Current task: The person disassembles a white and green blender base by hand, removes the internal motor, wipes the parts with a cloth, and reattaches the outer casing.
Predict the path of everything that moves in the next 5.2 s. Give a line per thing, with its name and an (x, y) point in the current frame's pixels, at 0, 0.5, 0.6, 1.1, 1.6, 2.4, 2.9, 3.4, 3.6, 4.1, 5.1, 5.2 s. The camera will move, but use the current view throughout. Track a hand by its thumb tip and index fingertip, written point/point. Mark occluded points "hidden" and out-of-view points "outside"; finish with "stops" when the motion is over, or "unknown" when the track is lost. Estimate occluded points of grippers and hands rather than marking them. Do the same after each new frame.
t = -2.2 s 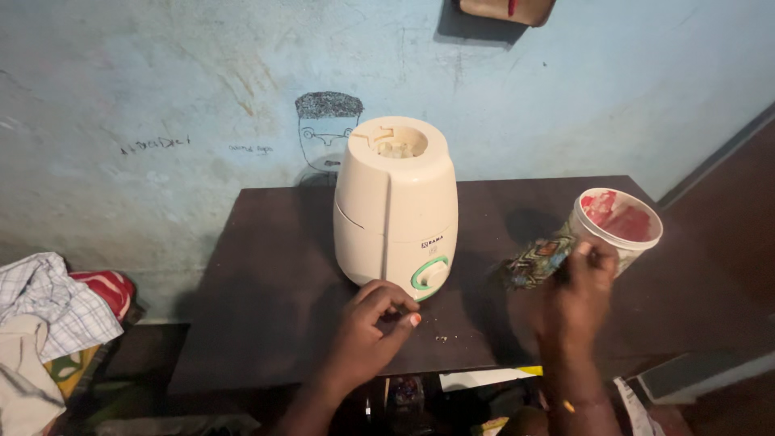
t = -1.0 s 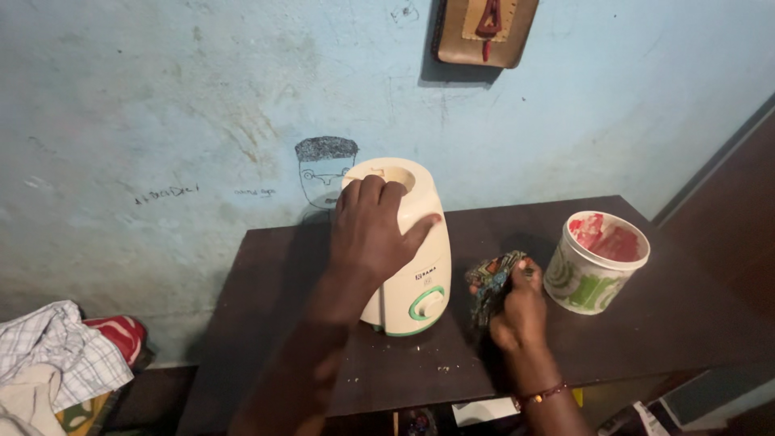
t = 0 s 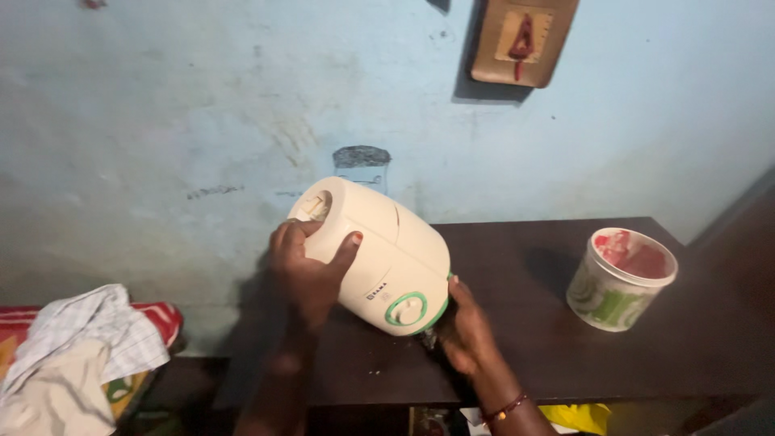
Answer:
white and green blender base: (378, 254) (411, 260) (421, 266) (437, 261) (429, 251) (405, 264) (416, 254) (441, 231) stops
dark patterned cloth: (434, 332) (498, 246) (499, 241) (474, 197) (419, 194) (449, 192) (710, 201) (609, 180) (604, 210) (604, 220) (605, 240) (603, 241)
left hand: (355, 241)/(320, 230) (337, 285)/(342, 276) (345, 289)/(366, 274) (367, 279)/(388, 284) (358, 218)/(366, 191) (364, 217)/(372, 189) (363, 204)/(379, 183) (565, 346)/(566, 306) (613, 283)/(602, 233) (608, 279)/(593, 237) (605, 273)/(592, 244) (607, 274)/(593, 245)
right hand: (450, 281)/(436, 275) (457, 254)/(489, 217) (458, 255)/(498, 214) (439, 213)/(478, 201) (391, 215)/(427, 203) (479, 165)/(467, 149) outside/(749, 186) (614, 170)/(614, 156) (607, 215)/(602, 206) (596, 276)/(591, 276) (601, 244)/(594, 237) (606, 243)/(598, 241)

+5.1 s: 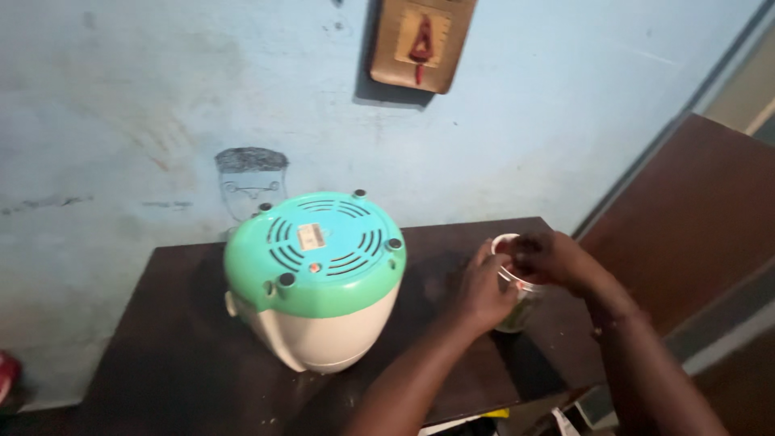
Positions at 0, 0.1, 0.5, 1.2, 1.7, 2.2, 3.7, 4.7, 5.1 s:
dark patterned cloth: (518, 252) (516, 253) (535, 253) (529, 254) (536, 245) (530, 235) (552, 243) (536, 249) (536, 251)
left hand: (519, 286)/(507, 256) (520, 287)/(507, 257) (527, 291)/(513, 256) (521, 289)/(514, 270) (522, 277)/(518, 264) (534, 251)/(537, 229) (542, 248)/(545, 237) (532, 245)/(531, 240) (529, 251)/(534, 235)
right hand: (515, 256)/(508, 247) (519, 254)/(512, 252) (542, 245)/(533, 243) (532, 207)/(530, 243) (547, 204)/(545, 234) (544, 207)/(526, 231) (564, 237)/(554, 242) (539, 253)/(539, 248) (542, 252)/(541, 249)

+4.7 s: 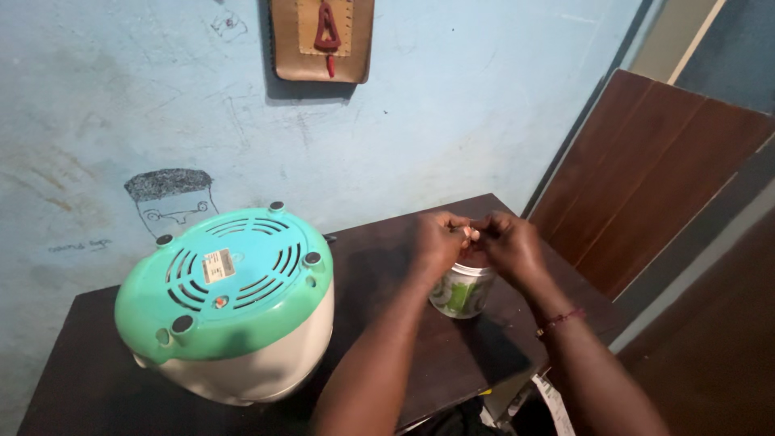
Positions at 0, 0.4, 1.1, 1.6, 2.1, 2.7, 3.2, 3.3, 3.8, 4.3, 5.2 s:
left hand: (469, 228)/(469, 222) (466, 235)/(468, 218) (461, 242)/(462, 232) (460, 240)/(460, 235) (459, 233)/(457, 232) (457, 242)/(461, 240) (451, 246)/(455, 242) (451, 248)/(456, 242) (465, 249)/(461, 241) (464, 239)/(464, 235) (460, 235)/(462, 229)
right hand: (474, 235)/(474, 230) (478, 234)/(477, 231) (473, 238)/(469, 226) (473, 244)/(468, 228) (460, 250)/(461, 223) (465, 240)/(456, 238) (469, 240)/(464, 232) (469, 243)/(464, 232) (465, 247)/(463, 230) (467, 243)/(459, 225) (470, 233)/(468, 225)

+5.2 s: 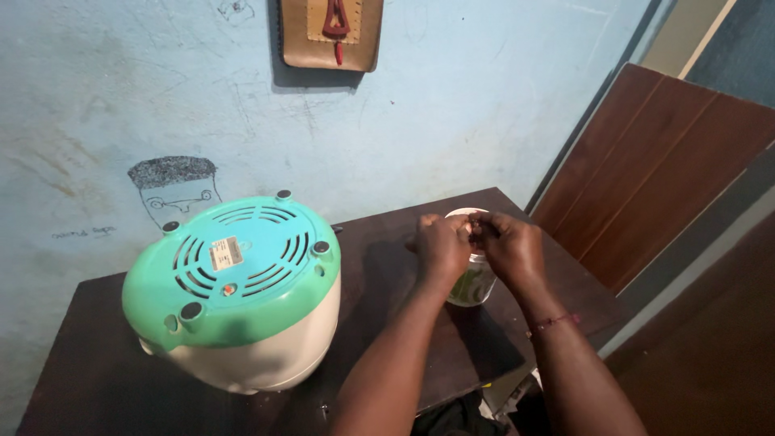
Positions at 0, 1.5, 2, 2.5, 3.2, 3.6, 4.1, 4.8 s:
white and green blender base: (236, 296) (236, 296) (236, 296) (236, 296) (236, 296) (239, 329) (235, 324) (228, 317)
dark patterned cloth: (473, 228) (479, 223) (450, 209) (229, 245) (291, 274) (284, 302) (252, 304) (295, 298)
left hand: (467, 227)/(468, 221) (472, 225)/(479, 207) (437, 230)/(435, 197) (143, 223)/(162, 210) (213, 259)/(214, 216) (259, 328)/(259, 261) (194, 260)/(219, 254) (225, 288)/(263, 258)
right hand: (478, 225)/(475, 217) (486, 213)/(488, 210) (462, 215)/(455, 178) (290, 252)/(281, 226) (306, 217)/(313, 191) (279, 283)/(287, 256) (278, 333)/(245, 305) (296, 307)/(295, 290)

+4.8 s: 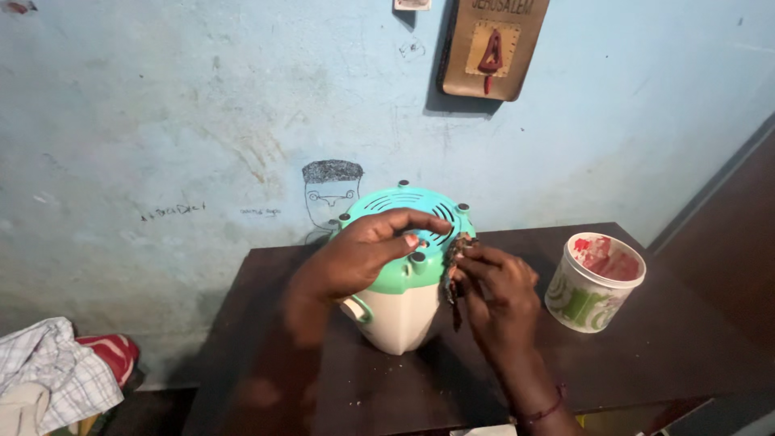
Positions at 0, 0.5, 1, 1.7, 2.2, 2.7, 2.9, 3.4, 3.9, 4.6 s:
dark patterned cloth: (457, 266) (451, 264) (463, 248) (470, 261) (439, 271) (440, 275) (470, 256) (442, 246) (419, 288) (468, 232)
left hand: (420, 245)/(443, 230) (428, 209)/(437, 191) (437, 227)/(422, 191) (432, 244)/(447, 219) (434, 244)/(449, 222) (435, 245)/(446, 220) (435, 243)/(447, 219) (440, 243)/(449, 222) (436, 247)/(448, 223) (445, 229)/(446, 195)
right hand: (454, 274)/(459, 259) (453, 259)/(458, 247) (465, 234)/(465, 222) (476, 252)/(478, 239) (443, 269)/(453, 263) (420, 298)/(440, 271) (470, 246)/(474, 235) (449, 254)/(452, 235) (416, 321)/(420, 281) (470, 233)/(476, 225)

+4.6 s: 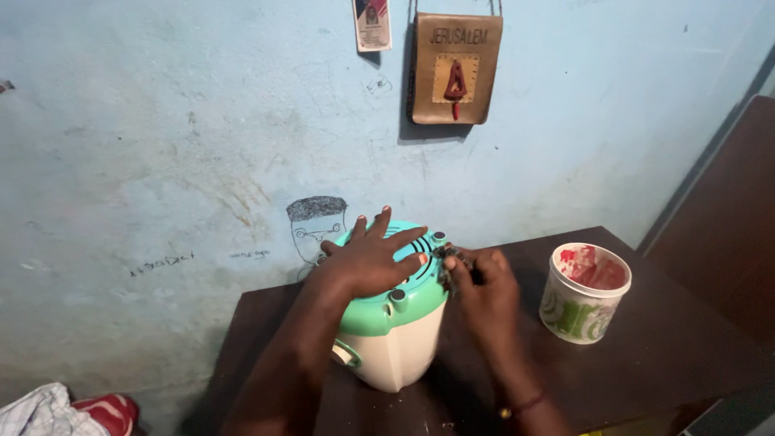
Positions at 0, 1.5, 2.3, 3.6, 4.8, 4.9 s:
dark patterned cloth: (447, 263) (414, 305) (396, 327) (389, 326) (382, 302) (387, 317)
left hand: (424, 263)/(424, 228) (428, 278)/(422, 235) (429, 280)/(422, 235) (428, 284)/(422, 239) (427, 274)/(420, 233) (426, 273)/(415, 232)
right hand: (449, 264)/(454, 255) (405, 322)/(420, 298) (408, 347)/(404, 321) (408, 357)/(401, 326) (399, 323)/(393, 309) (401, 327)/(393, 313)

